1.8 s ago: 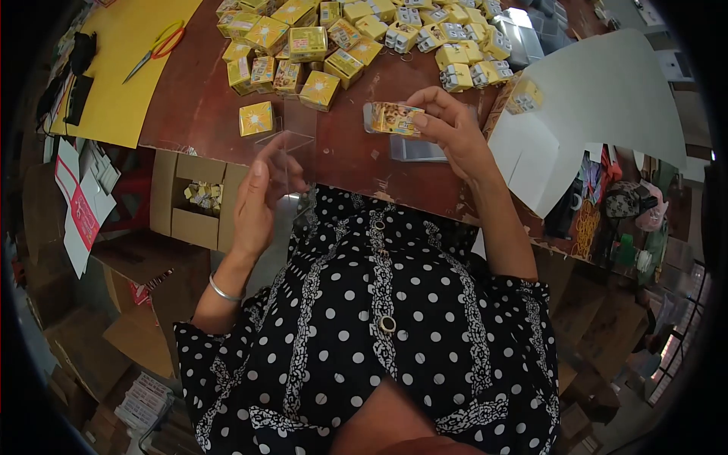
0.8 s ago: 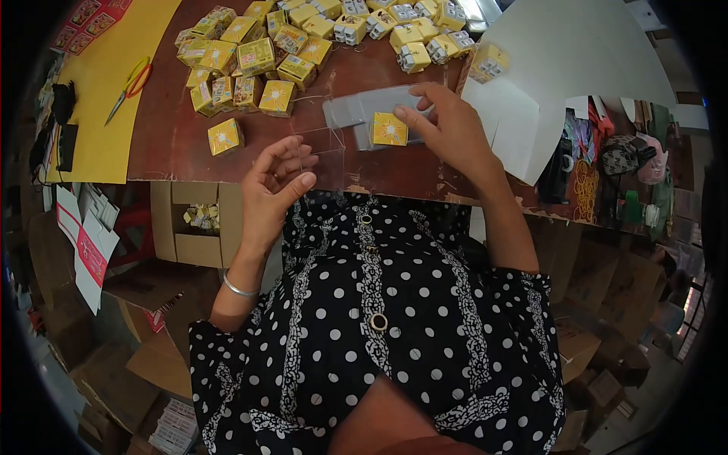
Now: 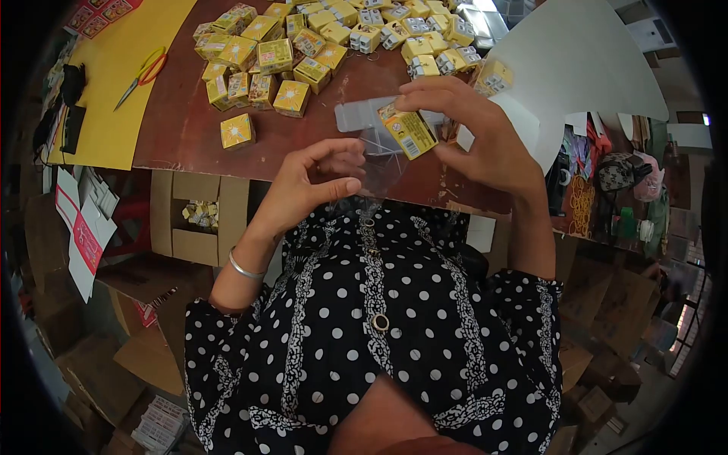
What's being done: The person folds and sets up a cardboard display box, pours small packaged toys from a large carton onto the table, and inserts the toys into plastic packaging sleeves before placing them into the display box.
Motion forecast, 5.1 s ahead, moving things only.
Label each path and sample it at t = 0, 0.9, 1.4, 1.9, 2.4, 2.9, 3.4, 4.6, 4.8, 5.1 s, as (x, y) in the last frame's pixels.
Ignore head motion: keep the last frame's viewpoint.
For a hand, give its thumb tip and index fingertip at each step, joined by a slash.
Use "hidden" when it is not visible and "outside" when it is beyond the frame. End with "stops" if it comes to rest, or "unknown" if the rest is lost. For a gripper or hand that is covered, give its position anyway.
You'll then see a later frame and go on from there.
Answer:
clear plastic packaging sleeve: (373, 171) (348, 164) (327, 153) (355, 167) (375, 162) (390, 158) (396, 167) (390, 154) (377, 152) (390, 146)
small yellow printed box: (407, 130) (428, 110) (401, 120) (397, 98) (381, 140) (392, 138) (396, 154) (391, 142) (375, 141) (388, 136)
left hand: (357, 184)/(358, 146) (338, 159)/(339, 130) (314, 152)/(313, 129) (347, 166)/(339, 129) (370, 175)/(359, 127) (379, 165)/(370, 113) (384, 166)/(380, 126) (378, 161)/(383, 132) (362, 160)/(363, 133) (373, 152)/(372, 122)
right hand: (445, 137)/(409, 101) (430, 148)/(435, 91) (398, 145)/(415, 101) (415, 119)/(416, 78) (399, 149)/(385, 121) (405, 154)/(402, 116) (416, 150)/(419, 138) (485, 103)/(478, 97) (574, 119)/(571, 118) (594, 198)/(592, 201)

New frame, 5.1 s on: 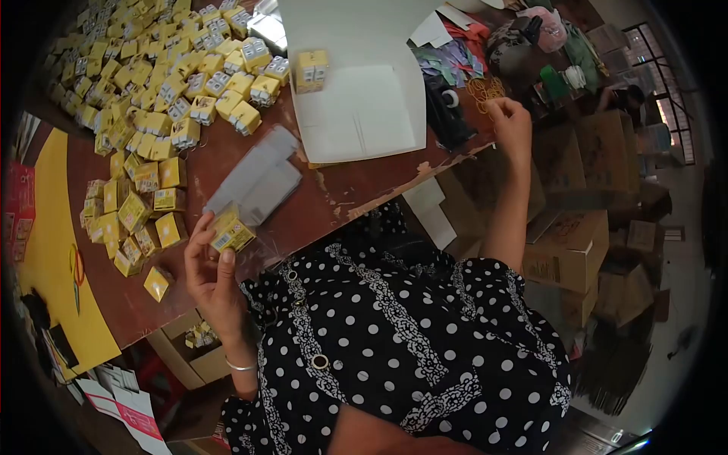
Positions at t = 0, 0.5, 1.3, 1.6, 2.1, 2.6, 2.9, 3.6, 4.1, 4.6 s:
clear plastic packaging sleeve: (239, 235) (245, 231) (257, 222) (242, 221) (237, 214) (243, 218) (230, 228) (199, 260) (194, 256) (196, 282)
small yellow printed box: (231, 230) (237, 224) (248, 213) (237, 214) (236, 212) (242, 217) (227, 229) (202, 267) (200, 266) (203, 293)
yellow keychain toy with white keys: (245, 118) (245, 118) (245, 118) (245, 118) (245, 118) (245, 118) (245, 118) (243, 116) (231, 116) (209, 178)
right hand: (491, 98)/(492, 100) (474, 118)/(470, 124) (477, 136)/(473, 139) (480, 122)/(478, 118) (268, 222)/(259, 212) (265, 216)/(240, 202) (261, 243)/(233, 197) (242, 121)/(241, 102) (241, 128)/(215, 100) (219, 204)/(193, 152)

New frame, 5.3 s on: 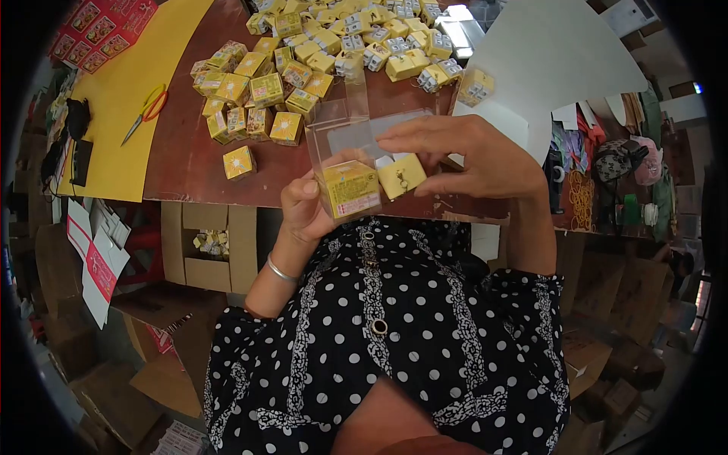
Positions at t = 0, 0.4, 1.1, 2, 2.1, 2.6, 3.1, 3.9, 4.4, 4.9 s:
clear plastic packaging sleeve: (346, 168) (365, 159) (377, 157) (373, 181) (373, 180) (380, 184) (384, 187) (379, 181) (383, 181) (402, 184)
small yellow printed box: (351, 189) (364, 173) (379, 189) (374, 205) (373, 203) (381, 211) (384, 213) (380, 202) (382, 201) (399, 205)
yellow keychain toy with white keys: (400, 174) (428, 111) (377, 148) (374, 171) (373, 171) (380, 175) (384, 176) (378, 170) (384, 169) (405, 172)
left hand: (294, 185)/(364, 154) (347, 188)/(355, 144) (370, 193)/(339, 118) (369, 189)/(367, 164) (368, 190)/(367, 162) (377, 191)/(373, 149) (380, 189)/(373, 144) (370, 175)/(366, 151) (373, 177)/(364, 162) (395, 181)/(387, 164)
right hand: (420, 186)/(384, 145) (444, 135)/(440, 87) (396, 174)/(393, 113) (386, 190)/(387, 161) (385, 187)/(384, 159) (391, 161)/(390, 150) (392, 156)/(395, 151) (392, 165)/(390, 158) (580, 197)/(578, 198) (572, 202)/(567, 205)

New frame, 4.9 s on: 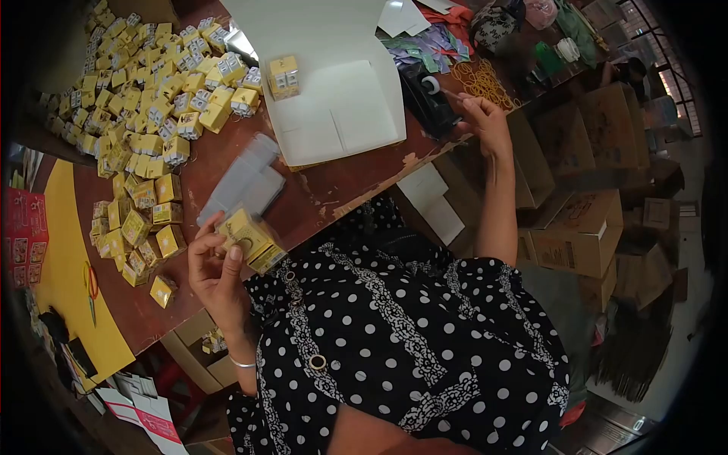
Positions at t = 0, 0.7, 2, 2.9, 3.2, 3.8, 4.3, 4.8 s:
clear plastic packaging sleeve: (250, 239) (249, 225) (241, 214) (305, 70) stops
small yellow printed box: (265, 255) (266, 236) (236, 227) (308, 81) stops
yellow keychain toy with white keys: (241, 230) (239, 215) (242, 211) (304, 64) stops
clear plastic packaging sleeve: hidden hidden hidden (223, 199) (239, 187) (212, 227) (212, 249) (192, 288)
left hand: (236, 247)/(221, 238) (245, 241)/(228, 231) (255, 239)/(243, 235) (207, 225)/(188, 212) (233, 192)/(214, 175) (200, 234)/(193, 227) (238, 257)/(206, 235) (192, 300)/(191, 270)
right hand: (462, 101)/(460, 108) (468, 115)/(464, 118) (260, 183)/(243, 156) (311, 77)/(296, 52) (311, 69)/(298, 45) (238, 200)/(230, 194) (234, 242)/(222, 234) (164, 220)/(160, 198)

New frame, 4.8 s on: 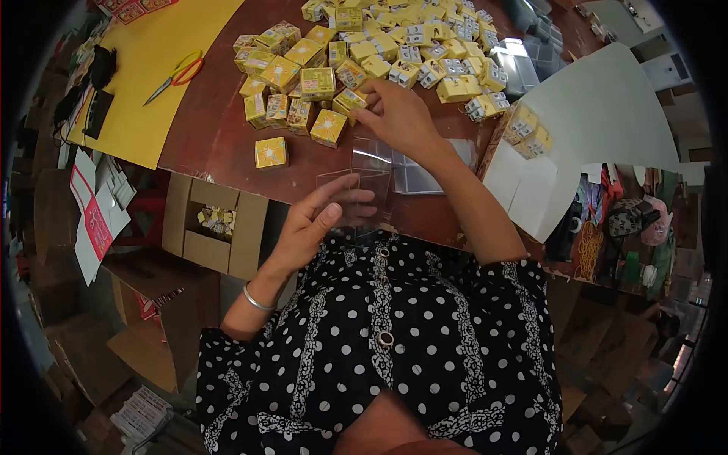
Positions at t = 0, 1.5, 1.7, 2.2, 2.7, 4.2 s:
clear plastic packaging sleeve: (355, 196) (400, 195) (402, 194) (425, 204) (440, 201) (479, 214)
small yellow printed box: (349, 104) (407, 172) (402, 174) (423, 189) (435, 188) (455, 195)
left hand: (340, 204)/(354, 177) (392, 209)/(379, 158) (393, 205)/(377, 150) (410, 204)/(410, 164) (424, 208)/(423, 160) (450, 209)/(455, 188)
right hand: (359, 112)/(371, 93) (429, 189)/(428, 162) (421, 193)/(412, 163) (433, 197)/(433, 164) (442, 198)/(450, 182) (577, 252)/(572, 254)

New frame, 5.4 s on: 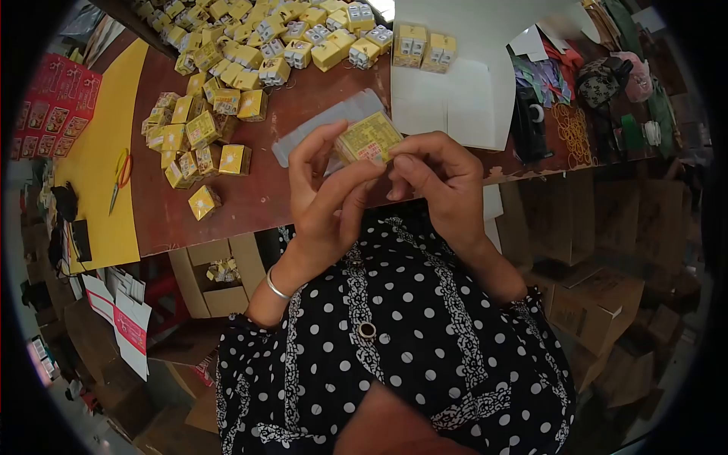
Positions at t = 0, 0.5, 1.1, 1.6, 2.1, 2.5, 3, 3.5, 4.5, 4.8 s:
clear plastic packaging sleeve: (370, 142) (374, 143) (342, 172) (286, 184) (255, 172) (274, 195) (245, 219) (273, 163) (326, 165) (329, 176)
small yellow printed box: (370, 140) (374, 141) (335, 173) (287, 194) (260, 184) (278, 209) (262, 225) (278, 177) (332, 200) (339, 206)
yellow keychain toy with white keys: (364, 53) (364, 53) (364, 53) (361, 55) (338, 45) (294, 119) (280, 159) (359, 72) (339, 150) (337, 164)
left hand: (371, 179)/(378, 164) (369, 176)/(371, 156) (335, 190)/(311, 154) (286, 216)/(271, 168) (258, 205)/(240, 162) (252, 236)/(257, 146) (206, 209)/(243, 157) (257, 205)/(261, 134) (325, 206)/(284, 140) (329, 203)/(304, 146)
right hand: (401, 162)/(395, 150) (401, 145)/(408, 115) (367, 181)/(344, 138) (367, 45)/(351, 41) (345, 58)/(331, 26) (307, 146)/(285, 87) (317, 182)/(256, 139) (343, 120)/(341, 38) (338, 176)/(325, 123) (336, 180)/(327, 137)

